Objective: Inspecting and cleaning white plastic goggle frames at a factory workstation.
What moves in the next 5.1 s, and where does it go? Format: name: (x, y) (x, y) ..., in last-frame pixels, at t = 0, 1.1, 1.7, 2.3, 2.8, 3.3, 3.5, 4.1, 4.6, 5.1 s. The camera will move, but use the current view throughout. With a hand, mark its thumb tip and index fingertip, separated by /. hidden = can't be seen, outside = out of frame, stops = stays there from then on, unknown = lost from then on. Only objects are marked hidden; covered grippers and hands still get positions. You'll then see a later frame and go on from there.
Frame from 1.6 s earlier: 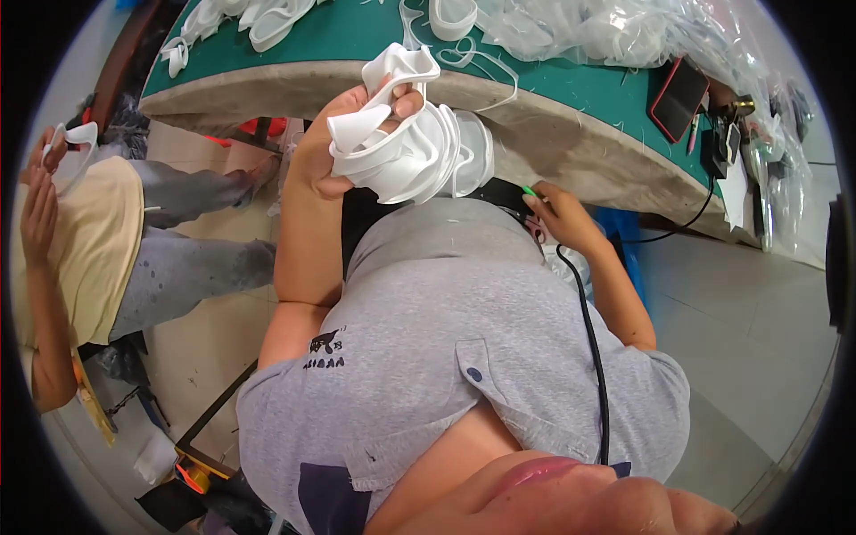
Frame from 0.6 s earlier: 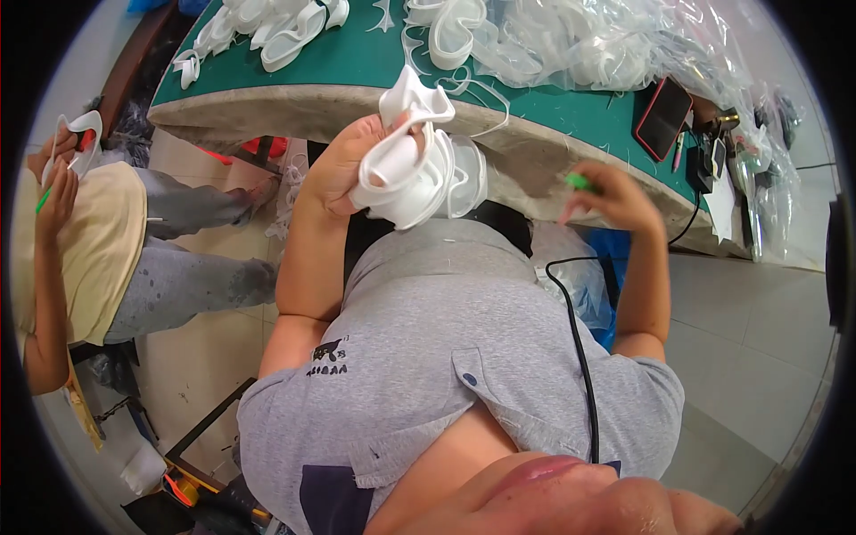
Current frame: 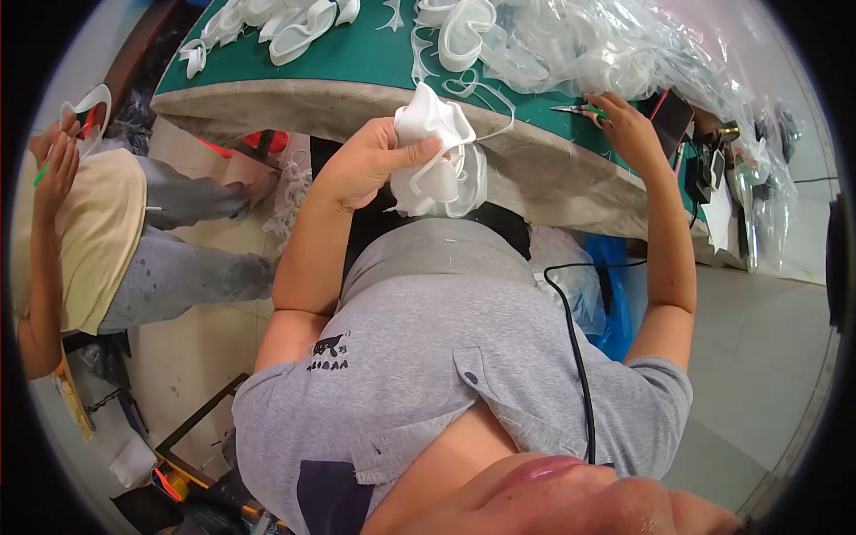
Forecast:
bunch of white plastic goggle frames: (437, 154) (423, 201) (432, 202) (429, 202) (429, 205) (428, 180) (426, 166) (415, 154) (431, 134) (441, 134)
green-handled trimming tool: (593, 111) (525, 158) (515, 154) (516, 146) (504, 151) (539, 95) (460, 122) (509, 8) (611, 116) (490, 121)
pink-handled scissors: (583, 110) (484, 135) (480, 132) (478, 128) (470, 130) (509, 79) (438, 132) (495, 15) (587, 127) (587, 127)
left hand: (437, 143)/(447, 146) (431, 154)/(468, 142) (429, 173)/(450, 151) (423, 188)/(446, 152) (421, 177)/(452, 150) (406, 107)/(430, 109) (402, 88)/(419, 105) (380, 84)/(392, 83) (433, 136)/(420, 79) (415, 104)/(442, 87)
right hand: (606, 120)/(594, 96) (539, 140)/(492, 97) (530, 135)/(479, 100) (533, 127)/(474, 96) (524, 131)/(466, 100) (511, 103)/(493, 69) (438, 153)/(432, 124) (499, 29)/(502, 6) (601, 129)/(603, 113) (465, 128)/(474, 116)

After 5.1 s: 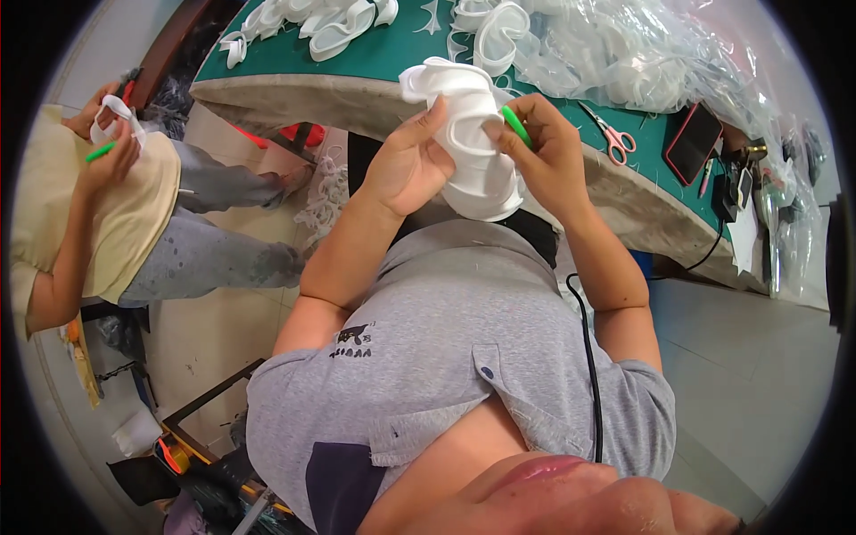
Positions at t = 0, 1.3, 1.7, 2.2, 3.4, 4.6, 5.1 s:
bunch of white plastic goggle frames: (468, 136) (457, 137) (458, 132) (459, 135) (479, 126) (445, 139) (451, 130)
green-handled trimming tool: (516, 126) (499, 109) (577, 83) (564, 151) (633, 60) (533, 148) (585, 122)
left hand: (443, 106)/(471, 91) (436, 110)/(457, 104) (413, 96)/(442, 94) (425, 106)/(445, 96) (400, 104)/(426, 99) (448, 127)/(453, 90) (374, 102)/(434, 76)
right hand: (492, 131)/(501, 120) (478, 130)/(479, 124) (554, 89)/(554, 86) (510, 135)/(509, 121) (579, 47)/(566, 37) (512, 110)/(505, 89) (531, 94)/(528, 78)

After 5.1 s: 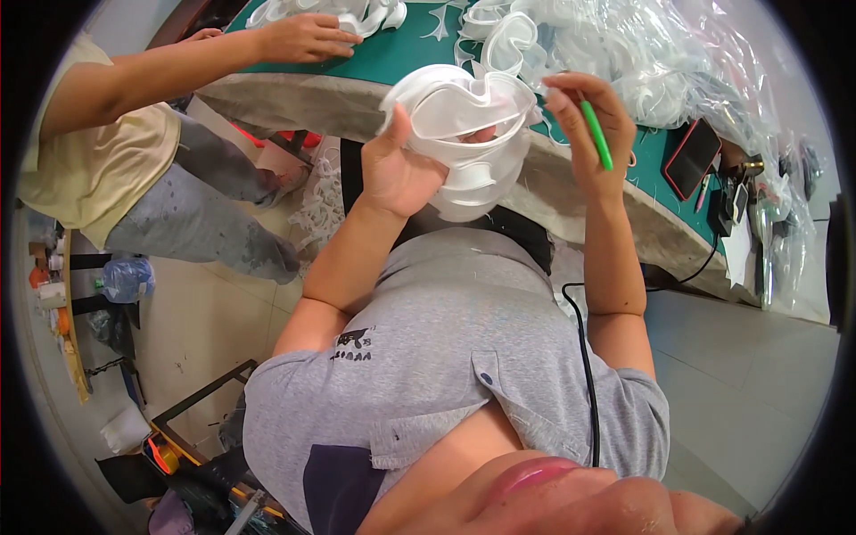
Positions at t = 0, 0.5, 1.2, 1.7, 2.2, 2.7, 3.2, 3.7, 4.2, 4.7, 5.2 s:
bunch of white plastic goggle frames: (465, 134) (461, 133) (457, 129) (467, 136) (468, 130) (458, 133) (476, 147) (465, 143) (465, 148) (479, 163) (480, 170)
green-handled trimming tool: (595, 134) (555, 129) (522, 169) (567, 159) (567, 170) (576, 166) (588, 185) (624, 168) (633, 173) (609, 202) (600, 211)
pink-handled scissors: (619, 147) (619, 147) (619, 147) (619, 147) (619, 147) (619, 147) (619, 147) (612, 146) (612, 147) (551, 161) (546, 174)
left hand: (391, 100)/(450, 79) (445, 127)/(453, 95) (478, 121)/(473, 94) (468, 130)/(465, 101) (468, 134)/(484, 104) (457, 106)/(472, 92) (468, 132)/(491, 115) (483, 143)/(480, 114) (488, 151)/(486, 126) (475, 158)/(488, 130) (481, 169)/(494, 139)
right hand: (545, 104)/(543, 88) (521, 128)/(535, 99) (488, 130)/(506, 128) (531, 115)/(548, 115) (510, 142)/(535, 142) (525, 131)/(548, 132) (549, 136)/(572, 135) (633, 168)/(626, 145) (631, 169)/(628, 146) (582, 163)/(563, 128) (572, 177)/(552, 142)

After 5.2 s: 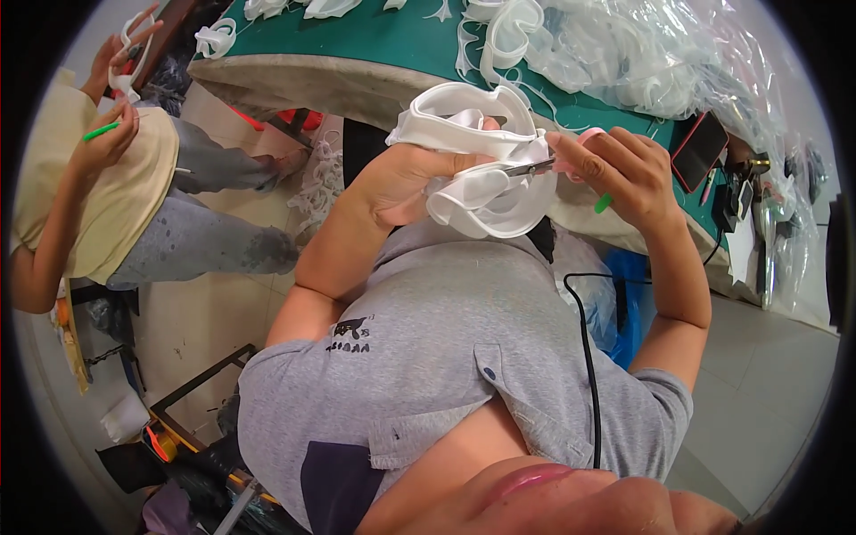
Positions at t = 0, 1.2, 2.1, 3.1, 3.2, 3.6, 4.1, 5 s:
bunch of white plastic goggle frames: (479, 158) (472, 157) (450, 127) (444, 120) (440, 110) (433, 108) (444, 113) (474, 116)
green-handled trimming tool: (603, 203) (605, 212) (601, 159) (593, 124) (588, 105) (662, 153) (531, 110) (616, 121)
pink-handled scissors: (548, 163) (545, 171) (561, 150) (579, 121) (563, 83) (649, 150) (654, 157) (654, 157)
translucent plastic trim scrap: hidden hidden hidden (535, 133) (533, 110) (528, 115) (521, 111) (450, 58)
left hand: (480, 157)/(494, 126) (488, 173)/(490, 131) (482, 139)/(472, 103) (407, 61)/(457, 58) (401, 54)/(452, 51) (423, 111)/(431, 82) (437, 127)/(439, 74) (448, 94)/(467, 76)
right hand: (575, 167)/(555, 131) (577, 170)/(561, 133) (547, 156)/(543, 114) (557, 128)/(561, 98) (580, 102)/(582, 78) (653, 150)/(656, 142) (522, 113)/(531, 100) (581, 105)/(579, 103)

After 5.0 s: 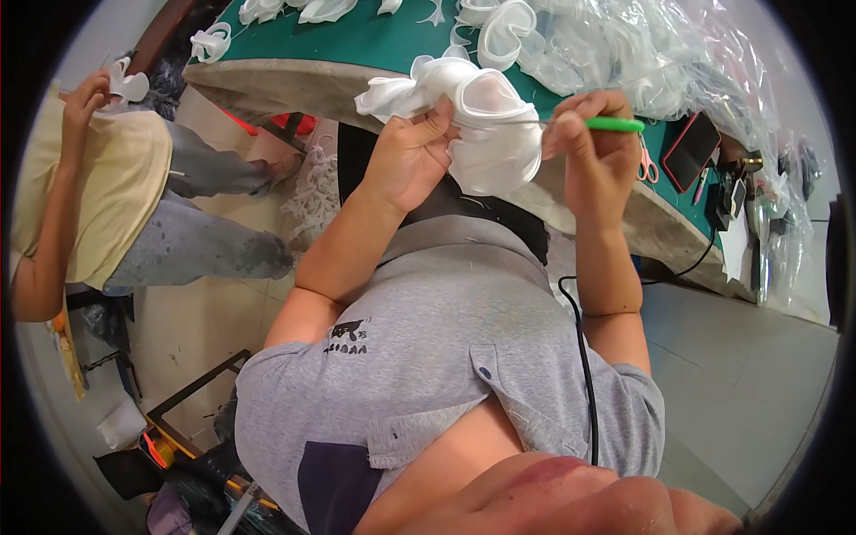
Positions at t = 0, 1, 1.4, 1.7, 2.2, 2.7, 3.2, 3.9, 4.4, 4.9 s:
bunch of white plastic goggle frames: (468, 120) (440, 124) (453, 136) (464, 141) (489, 119) (442, 110) (444, 92) (438, 95) stops
green-handled trimming tool: (609, 124) (539, 183) (557, 177) (553, 196) (717, 139) (715, 142) (615, 132) (516, 175) (535, 182) (516, 176)
translucent plastic trim scrap: hidden hidden hidden hidden (625, 74) (650, 232) (472, 205) stops
left hand: (442, 99)/(460, 80) (444, 108)/(434, 82) (435, 98)/(456, 88) (476, 126)/(478, 98) (391, 104)/(410, 102) (418, 105)/(433, 43) (404, 85)/(449, 66) (446, 111)/(460, 77) (446, 111)/(439, 62) (443, 115)/(435, 65)
right hand: (573, 109)/(572, 107) (495, 124)/(501, 111) (510, 118)/(511, 109) (528, 119)/(526, 115) (697, 89)/(692, 85) (697, 170)/(690, 155) (560, 133)/(550, 136) (483, 136)/(492, 124) (497, 137)/(498, 114) (477, 140)/(488, 129)

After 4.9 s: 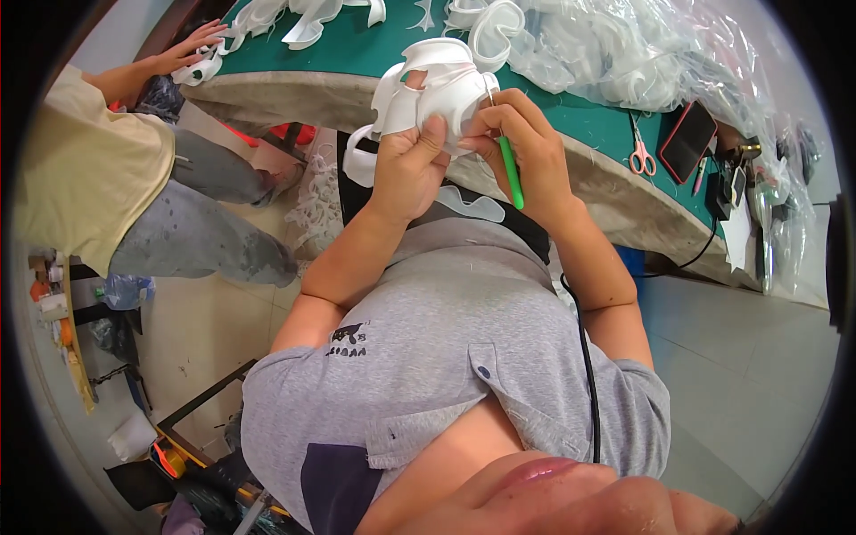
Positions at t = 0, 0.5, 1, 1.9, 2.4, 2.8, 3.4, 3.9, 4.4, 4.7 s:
bunch of white plastic goggle frames: (431, 96) (423, 89) (455, 111) (444, 109) (452, 104) (460, 108) (471, 104) (461, 113) (431, 114) (387, 128)
green-handled trimming tool: (511, 170) (579, 172) (599, 150) (555, 180) (573, 161) (558, 196) (653, 133) (672, 126) (623, 122) (593, 119)
translucent plastic trim scrap: hidden hidden hidden hidden hidden hidden (557, 69) (571, 94) (546, 148) (505, 180)
left hand: (436, 114)/(427, 67) (392, 101)/(386, 56) (461, 106)/(466, 89) (448, 105)/(446, 85) (458, 112)/(458, 92) (456, 124)/(452, 97) (425, 108)/(427, 87) (400, 90)/(443, 62) (359, 89)/(402, 58) (330, 62)/(401, 38)
right hand: (471, 137)/(480, 125) (529, 148)/(540, 127) (551, 132)/(543, 120) (494, 145)/(498, 134) (504, 137)/(505, 127) (498, 150)/(503, 141) (616, 84)/(613, 73) (651, 99)/(639, 85) (588, 127)/(576, 134) (549, 103)/(540, 102)

